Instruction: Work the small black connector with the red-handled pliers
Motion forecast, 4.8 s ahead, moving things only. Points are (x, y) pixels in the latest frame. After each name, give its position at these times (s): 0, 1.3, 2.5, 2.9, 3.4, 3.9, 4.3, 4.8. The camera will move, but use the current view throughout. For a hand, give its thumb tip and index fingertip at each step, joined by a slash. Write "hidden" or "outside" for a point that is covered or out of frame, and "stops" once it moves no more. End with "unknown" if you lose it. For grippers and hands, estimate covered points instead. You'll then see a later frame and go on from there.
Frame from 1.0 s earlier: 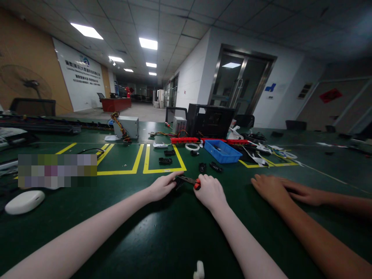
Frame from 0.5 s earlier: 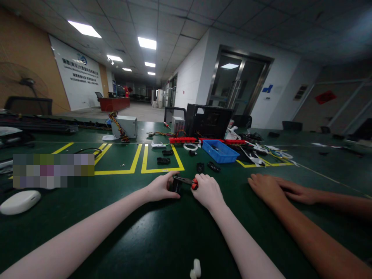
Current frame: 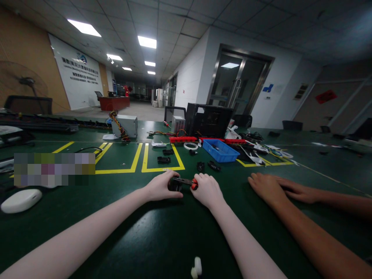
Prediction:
left hand: (181, 195)/(180, 177) (179, 188)/(178, 180) stops
right hand: (194, 185)/(195, 184) (194, 186)/(197, 186) (195, 181)/(200, 175) (199, 184)/(196, 178) (192, 185)/(199, 182) (188, 188)/(198, 182) (187, 188)/(198, 184) (188, 186)/(199, 186)

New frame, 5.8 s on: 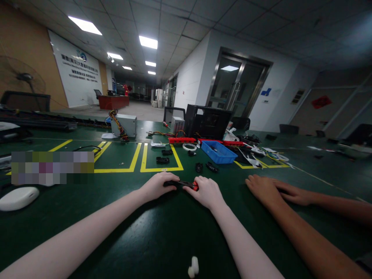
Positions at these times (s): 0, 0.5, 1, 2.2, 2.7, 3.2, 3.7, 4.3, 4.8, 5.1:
right hand: (185, 186)/(196, 189) (184, 185)/(195, 189) (184, 187)/(195, 190) (185, 188)/(196, 191) (186, 187)/(196, 188) (186, 188)/(196, 188) (186, 188)/(197, 188) (185, 188)/(194, 187) (190, 192)/(195, 181) (191, 192)/(198, 186)

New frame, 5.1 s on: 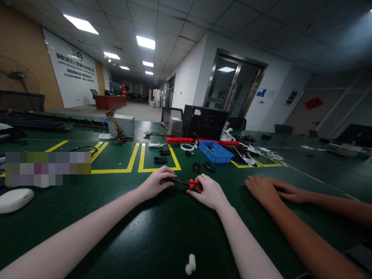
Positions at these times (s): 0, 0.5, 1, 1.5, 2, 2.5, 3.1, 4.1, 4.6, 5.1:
right hand: (189, 191)/(195, 185) (197, 187)/(195, 181) (198, 187)/(195, 182) (196, 187)/(196, 184) stops

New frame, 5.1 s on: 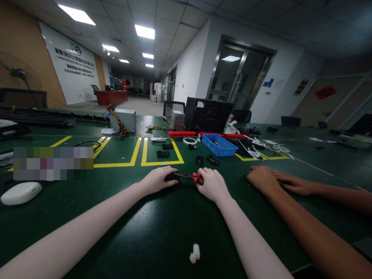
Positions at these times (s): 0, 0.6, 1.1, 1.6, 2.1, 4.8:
right hand: (198, 181)/(199, 177) (197, 183)/(198, 178) (189, 182)/(197, 179) stops

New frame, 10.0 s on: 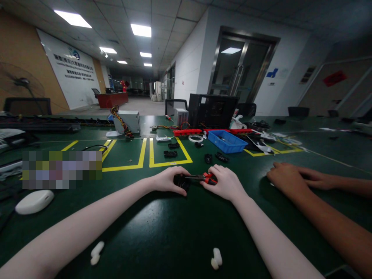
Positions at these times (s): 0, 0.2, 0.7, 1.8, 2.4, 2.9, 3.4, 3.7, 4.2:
right hand: (202, 182)/(210, 177) (206, 176)/(212, 169) (202, 180)/(209, 174) (202, 181)/(209, 178) (201, 180)/(209, 177) (201, 180)/(209, 179) (202, 180)/(209, 177) stops

